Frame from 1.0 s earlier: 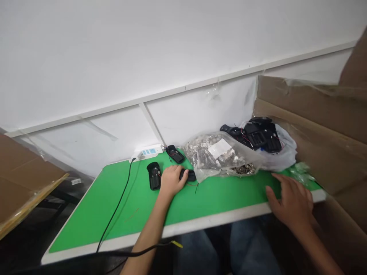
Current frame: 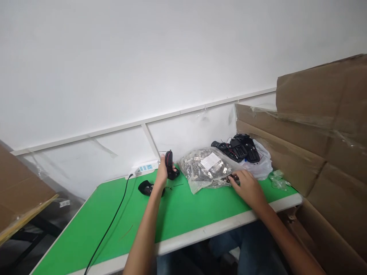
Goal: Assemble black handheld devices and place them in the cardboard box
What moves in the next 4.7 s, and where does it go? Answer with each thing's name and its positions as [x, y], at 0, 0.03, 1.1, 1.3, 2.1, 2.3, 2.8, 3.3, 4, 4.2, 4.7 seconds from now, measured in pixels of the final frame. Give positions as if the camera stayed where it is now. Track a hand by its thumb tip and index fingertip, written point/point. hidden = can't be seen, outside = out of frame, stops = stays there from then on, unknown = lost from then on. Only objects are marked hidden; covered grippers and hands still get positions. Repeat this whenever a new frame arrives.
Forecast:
black plastic device casing with wires: [170, 164] [170, 164] [188, 179] [191, 175] [197, 173] [196, 172] [197, 171] [198, 173] [199, 173] [200, 175] [191, 171]
small metal battery contact plate: hidden hidden hidden hidden [226, 173] [215, 173] [220, 172] [221, 170] [223, 170] [223, 168] [204, 162]
left hand: [163, 153]/[173, 164] [162, 152]/[174, 162] [185, 166]/[187, 166] [187, 166]/[188, 165] [191, 164]/[191, 164] [191, 163]/[191, 163] [193, 163]/[192, 163] [195, 164]/[195, 164] [196, 165]/[196, 164] [197, 166]/[197, 165] [186, 164]/[189, 160]
right hand: [232, 177]/[233, 177] [231, 176]/[232, 176] [236, 180]/[237, 179] [237, 181]/[239, 178] [224, 179]/[228, 170] [216, 178]/[216, 171] [220, 177]/[220, 170] [220, 176]/[222, 169] [222, 175]/[224, 168] [223, 174]/[225, 168] [205, 165]/[205, 159]

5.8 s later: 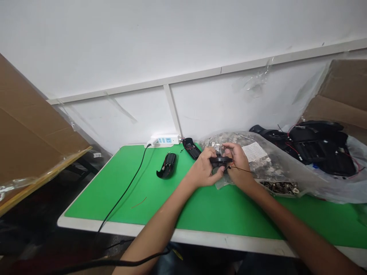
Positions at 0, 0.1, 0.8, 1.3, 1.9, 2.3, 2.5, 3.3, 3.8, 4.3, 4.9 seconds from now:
black plastic device casing with wires: [220, 161] [221, 162] [224, 158] [224, 156] [224, 161] [224, 161] [219, 155] [210, 162] [207, 162] [214, 170] [217, 170]
small metal battery contact plate: hidden hidden hidden hidden hidden hidden hidden [227, 141] [221, 144] [215, 146] [214, 146]
left hand: [223, 170]/[219, 157] [226, 170]/[220, 159] [230, 166]/[214, 153] [232, 165]/[218, 157] [233, 169]/[222, 161] [232, 168]/[221, 161] [227, 162]/[218, 150] [206, 145]/[202, 141] [199, 143]/[199, 143] [212, 148]/[212, 149] [214, 149]/[215, 148]
right hand: [227, 150]/[222, 145] [228, 149]/[224, 144] [234, 146]/[229, 141] [232, 148]/[229, 142] [232, 148]/[228, 143] [233, 147]/[228, 143] [230, 146]/[229, 141] [226, 140]/[225, 138] [238, 136]/[237, 131] [221, 150]/[217, 149] [219, 152]/[216, 152]

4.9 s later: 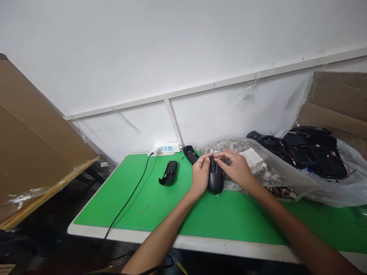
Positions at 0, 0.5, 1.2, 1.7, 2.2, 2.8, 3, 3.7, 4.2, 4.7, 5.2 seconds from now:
left hand: [211, 157]/[213, 155] [214, 156]/[213, 157] [212, 156]/[212, 157] [212, 156]/[212, 157] [214, 158]/[213, 157] [209, 156]/[211, 157] [207, 156]/[208, 157] [211, 159]/[213, 160] [214, 159]/[215, 161] stops
right hand: [216, 159]/[213, 159] [216, 160]/[216, 162] [217, 159]/[216, 161] [217, 161]/[216, 163] [215, 158]/[213, 159] [219, 157]/[214, 157] [219, 162]/[213, 159] [216, 163]/[217, 164] stops

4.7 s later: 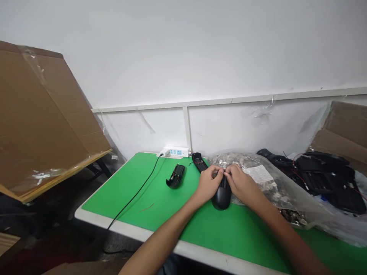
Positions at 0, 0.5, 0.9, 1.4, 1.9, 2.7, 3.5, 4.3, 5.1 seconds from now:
right hand: [226, 173]/[227, 176] [226, 175]/[226, 176] [228, 173]/[227, 175] [226, 173]/[226, 175] [225, 173]/[226, 175] [230, 167]/[226, 167] [225, 171]/[225, 172] [229, 170]/[224, 167] [226, 178]/[222, 175]

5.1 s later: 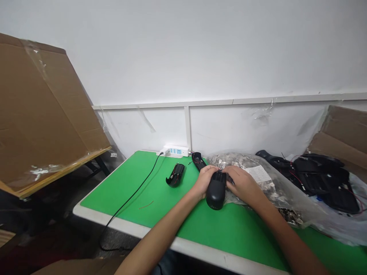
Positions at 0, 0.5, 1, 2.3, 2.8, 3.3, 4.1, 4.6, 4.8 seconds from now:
black plastic device casing with wires: [216, 190] [224, 188] [217, 196] [206, 191] [205, 191] [205, 193] [207, 188] [214, 173] [212, 172]
left hand: [220, 168]/[219, 170] [210, 161]/[218, 172] unknown
right hand: [226, 177]/[221, 174] [225, 181]/[218, 177] [222, 185]/[213, 179] [223, 178]/[218, 177] [224, 179]/[218, 178] [223, 181]/[217, 180] [223, 179]/[218, 178] [230, 172]/[226, 170] [231, 172]/[228, 171]

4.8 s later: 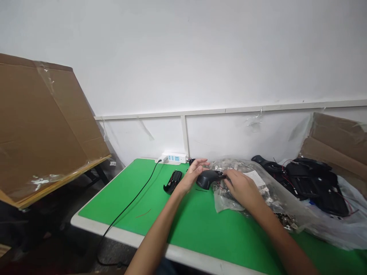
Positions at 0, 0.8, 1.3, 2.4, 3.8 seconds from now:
black plastic device casing with wires: [209, 179] [207, 182] [207, 189] [207, 192] [216, 178]
left hand: [203, 167]/[208, 162] [207, 168]/[212, 179] [209, 173]/[211, 184] [211, 176]/[211, 188] [215, 179]/[217, 172]
right hand: [227, 178]/[224, 177] [216, 183]/[218, 177] [213, 189]/[216, 184] [213, 193]/[215, 190] [215, 180]/[219, 168]

